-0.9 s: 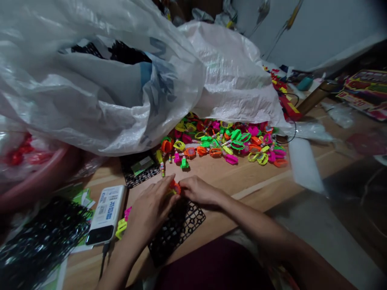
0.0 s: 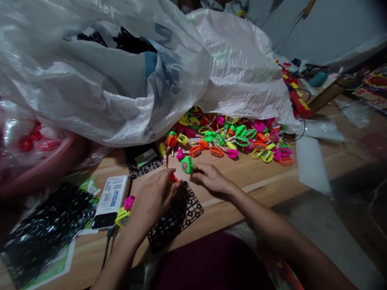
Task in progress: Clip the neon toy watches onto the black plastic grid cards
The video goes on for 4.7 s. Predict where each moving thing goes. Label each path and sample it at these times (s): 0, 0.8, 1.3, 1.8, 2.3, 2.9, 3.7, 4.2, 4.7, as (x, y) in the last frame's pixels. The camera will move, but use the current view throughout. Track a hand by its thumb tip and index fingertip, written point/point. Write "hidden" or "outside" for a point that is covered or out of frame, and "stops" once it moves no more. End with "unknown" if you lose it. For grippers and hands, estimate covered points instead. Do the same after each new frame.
black plastic grid card: (175, 216) (172, 217) (175, 218) (177, 217) (177, 216) (179, 214) (172, 215) (178, 198) hidden
orange toy watch: (174, 178) hidden hidden hidden hidden (174, 158) stops
green toy watch: (187, 165) (180, 178) (181, 180) (182, 179) (184, 178) (184, 170) stops
pink toy watch: (180, 155) (180, 155) (185, 139) (185, 167) (185, 171) (186, 161) stops
orange toy watch: hidden hidden (194, 155) (198, 166) (198, 166) (208, 178) (157, 229) (152, 212) hidden
orange toy watch: (217, 151) (217, 151) (217, 151) (217, 151) (217, 151) (217, 151) (217, 151) (213, 160) (208, 170)
left hand: (177, 183)/(176, 173) (181, 182)/(180, 173) (181, 182)/(179, 171) (183, 184)/(178, 168) (185, 182)/(182, 160) (146, 201)/(144, 182) (152, 202)/(153, 187) (156, 183)/(150, 171) unknown
right hand: (192, 176)/(190, 177) (183, 156)/(177, 156) (195, 144)/(191, 142) (189, 180)/(183, 179) (193, 179)/(182, 177) (203, 191)/(205, 181) (168, 228)/(156, 230) (219, 157)/(210, 153) (210, 161)/(204, 162)

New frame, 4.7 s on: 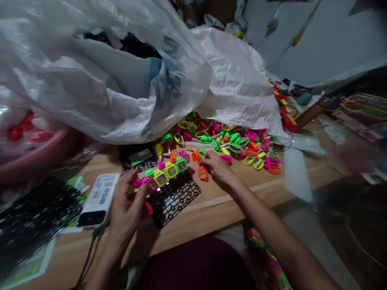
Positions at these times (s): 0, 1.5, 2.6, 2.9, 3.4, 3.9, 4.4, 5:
orange toy watch: hidden (154, 205) (159, 203) (158, 202) (161, 199) hidden hidden hidden
orange toy watch: (203, 173) (196, 159) hidden hidden hidden hidden hidden hidden
green toy watch: hidden (209, 154) (209, 154) (208, 153) (169, 187) hidden hidden hidden
pink toy watch: (227, 159) (227, 159) (227, 159) (227, 159) (227, 159) (227, 159) (204, 169) (197, 171)
right hand: (206, 165)/(200, 165) (200, 172)/(200, 167) (187, 173)/(183, 172) (204, 164)/(203, 162) (173, 196)/(164, 196) (179, 187)/(173, 189) (217, 168)/(207, 158) (195, 161)/(196, 164)

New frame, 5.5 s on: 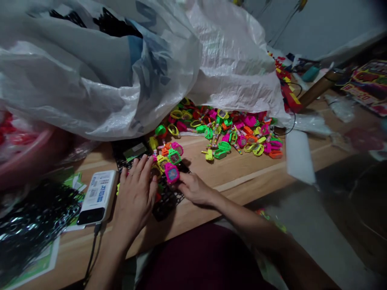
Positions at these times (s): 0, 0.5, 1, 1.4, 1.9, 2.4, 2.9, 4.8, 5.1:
black plastic grid card: (167, 196) (170, 198) (176, 190) (176, 188) (170, 199) (169, 199) (174, 189) (165, 199) (171, 196)
pink toy watch: (172, 173) (170, 188) (168, 187) (168, 187) hidden hidden hidden hidden hidden
yellow toy watch: (209, 154) (209, 154) (201, 154) (210, 120) (178, 169) (171, 173) (163, 173) hidden hidden
green toy watch: (219, 153) (219, 153) (210, 154) (196, 149) (196, 149) (196, 149) (196, 149) (171, 189) (170, 184)
green toy watch: (224, 147) (224, 147) (224, 147) (224, 147) (224, 147) (224, 147) (224, 147) hidden (190, 163)
left hand: (157, 177)/(154, 159) (167, 172)/(158, 152) (163, 173)/(158, 155) (163, 173)/(157, 154) (163, 175)/(159, 155) (162, 177)/(161, 154) (165, 169)/(163, 152) (167, 175)/(165, 155) (168, 171)/(166, 150)
right hand: (181, 185)/(174, 187) (180, 184)/(172, 187) (206, 146)/(204, 147) (212, 133)/(211, 131) (178, 184)/(173, 185) (181, 187)/(169, 186) (187, 159)/(182, 150) unknown

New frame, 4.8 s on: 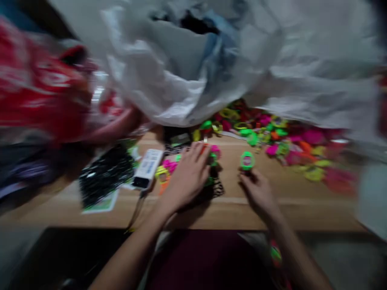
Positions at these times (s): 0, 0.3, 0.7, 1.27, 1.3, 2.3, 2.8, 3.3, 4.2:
green toy watch: hidden (233, 164) (214, 170) hidden hidden hidden hidden hidden hidden
yellow toy watch: hidden hidden hidden (267, 136) (267, 137) (219, 172) (214, 175) stops
green toy watch: hidden hidden hidden hidden hidden (254, 138) (254, 138) (263, 164) (214, 165)
pink toy watch: hidden hidden hidden hidden hidden hidden hidden (265, 149) (256, 149)
left hand: (211, 167)/(212, 148) (213, 164)/(214, 144) (216, 166)/(215, 145) (215, 162)/(217, 145) (215, 163)/(217, 146) (218, 165)/(218, 146) (219, 167)/(220, 148) (220, 168)/(218, 147) (216, 163)/(219, 143)

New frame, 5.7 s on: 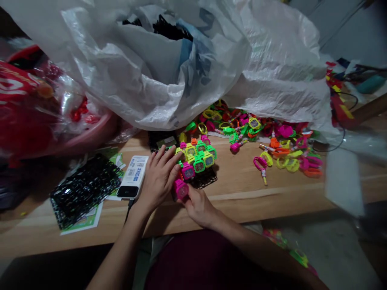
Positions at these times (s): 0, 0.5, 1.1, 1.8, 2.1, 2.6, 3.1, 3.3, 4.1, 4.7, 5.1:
black plastic grid card: (197, 177) (197, 178) (194, 177) (196, 175) (197, 176) (197, 175) (196, 175) (198, 175) (201, 173) stops
pink toy watch: (181, 189) (178, 188) (174, 196) (179, 195) hidden hidden hidden hidden hidden hidden hidden
pink toy watch: (260, 163) (260, 163) (260, 163) (192, 184) (185, 187) (185, 186) hidden hidden hidden hidden hidden
pink toy watch: (235, 147) (235, 147) (235, 147) (235, 147) (235, 147) (235, 147) (229, 146) (227, 155) (184, 186) hidden hidden
yellow toy watch: hidden hidden hidden hidden hidden hidden hidden hidden (303, 159) (249, 161) (245, 169)
orange toy watch: hidden hidden hidden hidden hidden hidden (298, 150) (298, 150) (298, 150) (252, 153) (232, 155)
yellow toy watch: hidden hidden (267, 157) (267, 157) (267, 157) (267, 157) (267, 157) (267, 157) (267, 157) (240, 159) (226, 161)
yellow toy watch: hidden hidden hidden hidden hidden hidden hidden hidden (290, 157) (243, 162) (236, 163)
left hand: (178, 167)/(182, 154) (176, 168)/(183, 154) (180, 165)/(183, 152) (173, 175)/(180, 159) (175, 178)/(181, 159) (184, 179)/(183, 158) (182, 173)/(183, 155) (181, 173)/(183, 156) (190, 175)/(195, 154) stops
right hand: (182, 200)/(178, 196) (183, 202)/(175, 193) (195, 190)/(192, 184) (188, 193)/(188, 190) (191, 196)/(180, 187) (189, 195)/(179, 191) (241, 146)/(237, 144) (229, 166)/(225, 166) (197, 186)/(192, 184) (256, 163)/(255, 148) (260, 164)/(256, 161)

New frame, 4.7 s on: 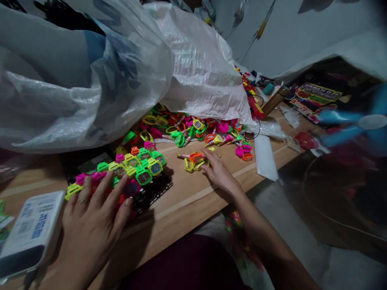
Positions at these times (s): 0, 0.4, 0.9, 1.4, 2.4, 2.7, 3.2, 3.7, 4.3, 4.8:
black plastic grid card: (144, 194) (144, 197) (138, 202) (141, 196) (145, 199) (147, 198) (143, 199) (146, 197) (144, 200) (143, 201)
yellow toy watch: (197, 165) (198, 172) (154, 190) (133, 207) (132, 215) (135, 213) (134, 214) hidden hidden hidden
yellow toy watch: hidden (201, 155) (198, 157) (198, 157) (202, 163) (201, 167) (152, 203) (139, 212) stops
orange toy watch: (197, 157) (182, 162) (182, 162) (182, 162) (182, 162) (182, 162) (182, 162) (182, 162) (195, 163) (155, 190)
yellow toy watch: (189, 165) (174, 171) stops
left hand: (129, 201)/(128, 176) (127, 204)/(128, 177) (118, 205)/(118, 178) (120, 208)/(119, 178) (128, 199)/(126, 172) (129, 202)/(126, 176) (129, 201)/(126, 176) (140, 200)/(138, 174) (132, 204)/(133, 176) (128, 202)/(132, 174)
right hand: (205, 164)/(202, 150) (209, 164)/(206, 162) (147, 211)/(150, 208) (146, 212)/(135, 214) (208, 175)/(200, 174) (199, 179)/(201, 172) (158, 213)/(148, 213) (171, 183)/(165, 186) (199, 157)/(193, 156) (153, 204)/(150, 204)

